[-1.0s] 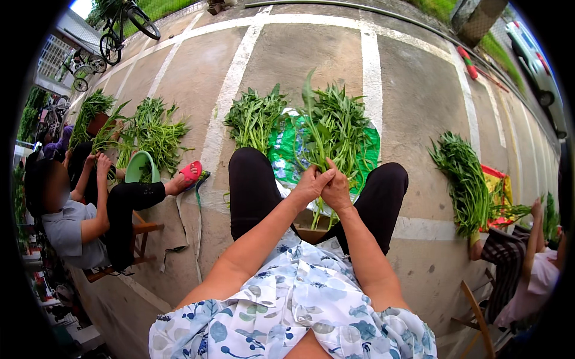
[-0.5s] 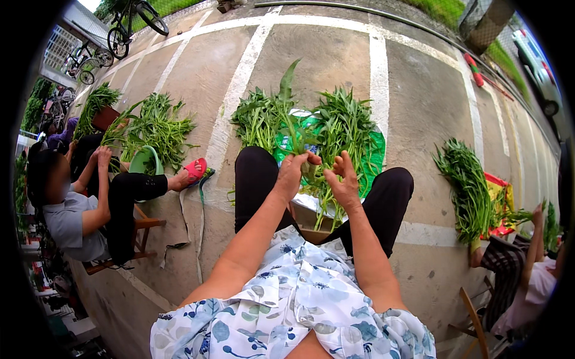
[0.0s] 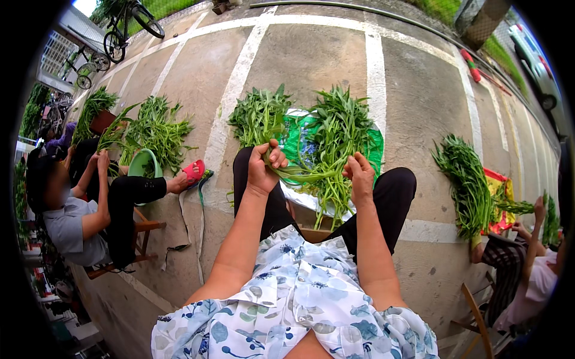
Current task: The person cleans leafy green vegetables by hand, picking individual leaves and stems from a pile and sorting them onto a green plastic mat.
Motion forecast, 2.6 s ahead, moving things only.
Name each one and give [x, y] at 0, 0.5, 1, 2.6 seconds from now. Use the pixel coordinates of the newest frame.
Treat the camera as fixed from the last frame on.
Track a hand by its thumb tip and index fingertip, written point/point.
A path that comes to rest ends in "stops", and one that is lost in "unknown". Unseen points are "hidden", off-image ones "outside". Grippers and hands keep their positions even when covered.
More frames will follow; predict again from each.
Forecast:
handful of leafy green stems: [286, 171] [272, 169] [272, 169] [280, 170]
left hand: [266, 144]/[273, 143] [261, 145]/[269, 146] [261, 145]/[269, 147] [277, 149]/[287, 151]
right hand: [350, 158]/[352, 152] [351, 158]/[346, 158] [351, 157]/[346, 165] [341, 163]/[338, 165]

